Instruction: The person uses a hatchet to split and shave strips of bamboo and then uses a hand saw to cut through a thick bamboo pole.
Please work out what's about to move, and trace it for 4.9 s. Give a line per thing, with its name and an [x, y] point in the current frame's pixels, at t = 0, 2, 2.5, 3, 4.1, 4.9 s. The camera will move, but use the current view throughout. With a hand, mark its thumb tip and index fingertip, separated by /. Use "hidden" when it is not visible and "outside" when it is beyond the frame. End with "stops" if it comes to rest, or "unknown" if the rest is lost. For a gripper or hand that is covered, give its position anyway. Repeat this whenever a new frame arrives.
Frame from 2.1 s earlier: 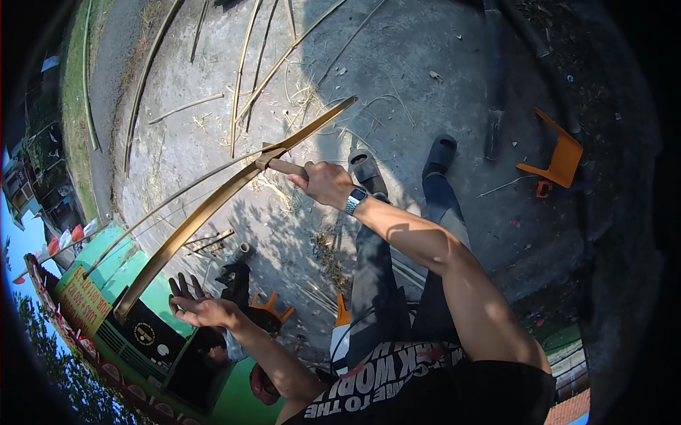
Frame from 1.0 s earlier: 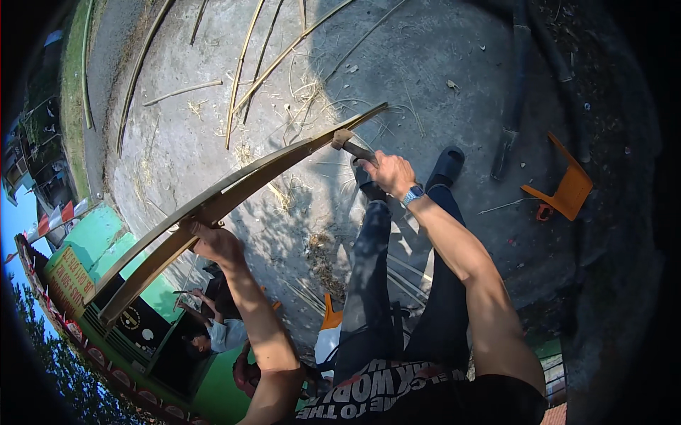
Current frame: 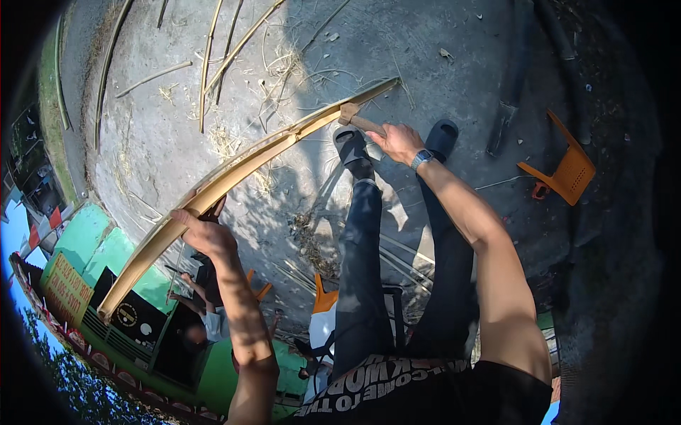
hatchet with wooden handle: [363, 123] [397, 87] [414, 98] [402, 145] [384, 133] [406, 110]
wide bamboo strip: [236, 173] [261, 108] [253, 94] [220, 62] [291, 144] [300, 122]
thin bamboo strip: hidden hidden hidden [210, 30] [280, 109] [286, 98]
left hand: [170, 215]/[189, 194] [137, 181]/[142, 156] [185, 113]/[187, 97] [286, 67]/[274, 60] [268, 158]/[257, 130] [225, 135]/[221, 109]
right hand: [372, 134]/[389, 135] [403, 95]/[417, 101] [416, 89]/[418, 113] [417, 159]/[430, 170] [387, 138]/[398, 146] [409, 114]/[420, 121]

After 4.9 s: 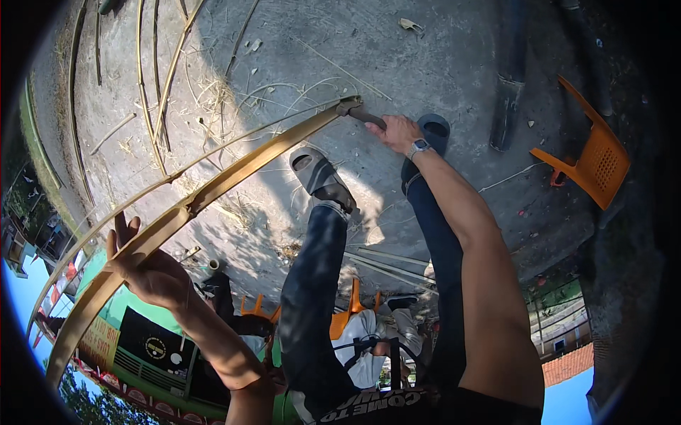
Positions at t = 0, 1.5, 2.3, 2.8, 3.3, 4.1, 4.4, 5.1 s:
wide bamboo strip: [197, 202] [85, 228] [31, 137] [111, 232] [125, 70] [249, 106] [252, 91] [256, 67]
thin bamboo strip: [170, 177] hidden [68, 101] outside hidden hidden hidden hidden

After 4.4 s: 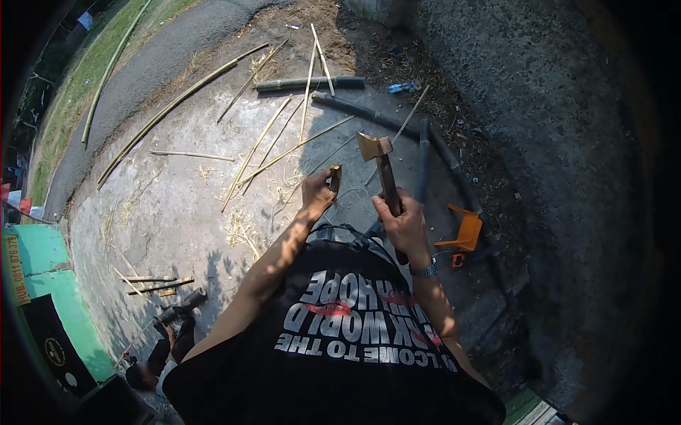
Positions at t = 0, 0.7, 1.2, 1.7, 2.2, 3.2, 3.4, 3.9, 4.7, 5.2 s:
hatchet with wooden handle: [385, 176] [362, 182] [356, 181] [352, 191] [356, 215] [418, 247] [419, 192] [425, 207] [433, 230] [465, 161]
wide bamboo strip: [334, 183] [342, 175] [341, 173] [335, 191] [316, 146] [324, 132] [324, 132] [347, 155] [365, 115] [395, 170]
left hand: [336, 173]/[334, 169] [342, 171]/[342, 167] [341, 170]/[341, 160] [367, 153]/[365, 58] [313, 73]/[283, 22] [279, 225]/[275, 225] [285, 193]/[280, 191] [358, 188]/[362, 185] [365, 111]/[370, 105] [401, 167]/[393, 165]
right hand: [375, 197]/[382, 201] [362, 199]/[366, 204] [357, 196]/[366, 201] [350, 201]/[360, 201] [357, 228]/[368, 230] [413, 250]/[416, 257] [416, 195]/[419, 199] [407, 261]/[408, 264] [424, 233]/[425, 238] [471, 182]/[467, 180]

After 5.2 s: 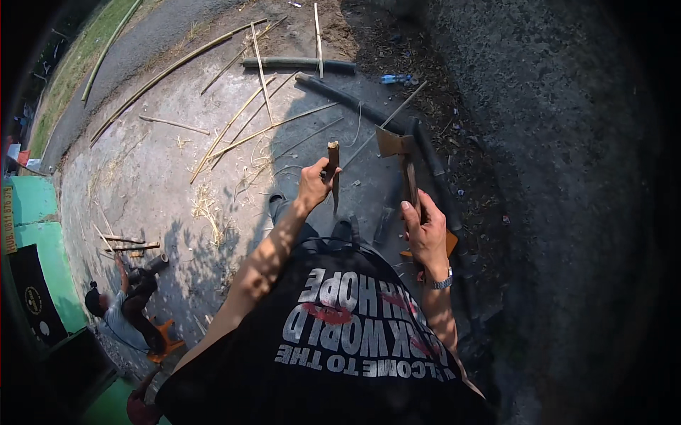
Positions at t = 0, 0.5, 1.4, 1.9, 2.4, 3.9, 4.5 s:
hatchet with wooden handle: [408, 173] [415, 213] [415, 235] [421, 237] [417, 223] [424, 186] [413, 125]
wide bamboo strip: [334, 170] [375, 183] [390, 214] [398, 211] [405, 207] [378, 175] [366, 135]
left hand: [340, 167]/[331, 164] [371, 186]/[376, 181] [442, 186]/[442, 95] [481, 234]/[499, 165] [502, 214]/[514, 123] [301, 203]/[287, 179] [265, 223]/[248, 207]
right hand: [408, 203]/[408, 198] [414, 238]/[417, 224] [418, 263]/[428, 254] [421, 249]/[427, 244] [418, 238]/[422, 232] [420, 214]/[425, 214] [423, 151]/[422, 165]

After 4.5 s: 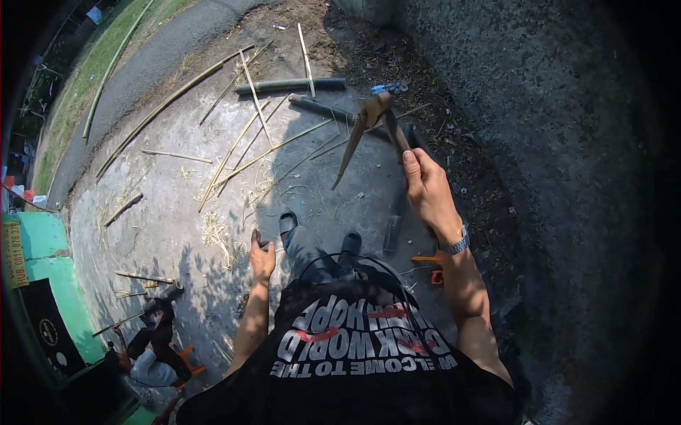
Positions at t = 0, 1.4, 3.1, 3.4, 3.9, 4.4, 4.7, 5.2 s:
hatchet with wooden handle: [394, 130] [353, 157] [266, 165] [279, 186] [286, 197] [280, 188] [312, 205] [292, 195]
wide bamboo strip: [352, 146] [349, 129] [255, 144] [259, 152] [266, 180] [250, 178] [271, 192] [240, 196]
left hand: [271, 241]/[253, 227] [299, 179]/[275, 155] [210, 129]/[203, 142] [236, 146]/[243, 150] [215, 169]/[230, 163] [183, 181]/[192, 181] [226, 175]/[225, 174] [132, 195]/[145, 191]
right hand: [405, 153]/[408, 167] [359, 175]/[364, 176] [276, 182]/[288, 185] [286, 197]/[294, 203] [298, 211]/[308, 214] [288, 202]/[298, 202] [317, 209]/[324, 214] [298, 207]/[307, 208]

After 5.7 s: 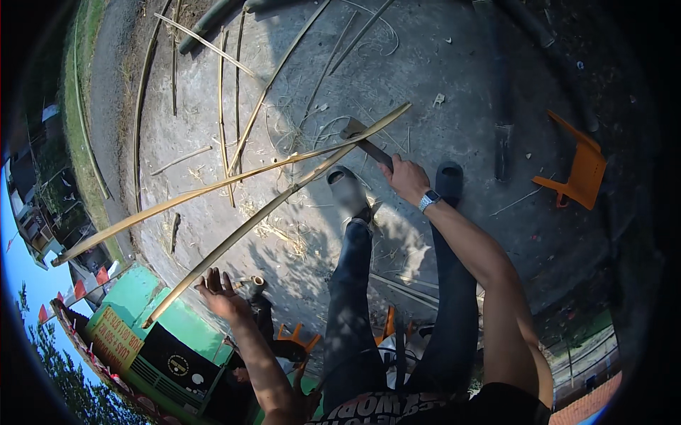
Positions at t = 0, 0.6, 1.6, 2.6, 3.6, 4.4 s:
hatchet with wooden handle: [372, 150] [350, 156] [440, 126] [512, 192] [602, 259] [598, 319]
wide bamboo strip: [279, 193] [260, 201] [365, 65] [358, 48] hidden hidden
left hand: [198, 283]/[202, 272] [188, 242]/[200, 235] [304, 285]/[269, 240] unknown
right hand: [382, 163]/[397, 162] [365, 168]/[380, 162] [442, 139]/[460, 146] [510, 217]/[524, 215] [600, 287]/[591, 276] [589, 353]/[590, 323]

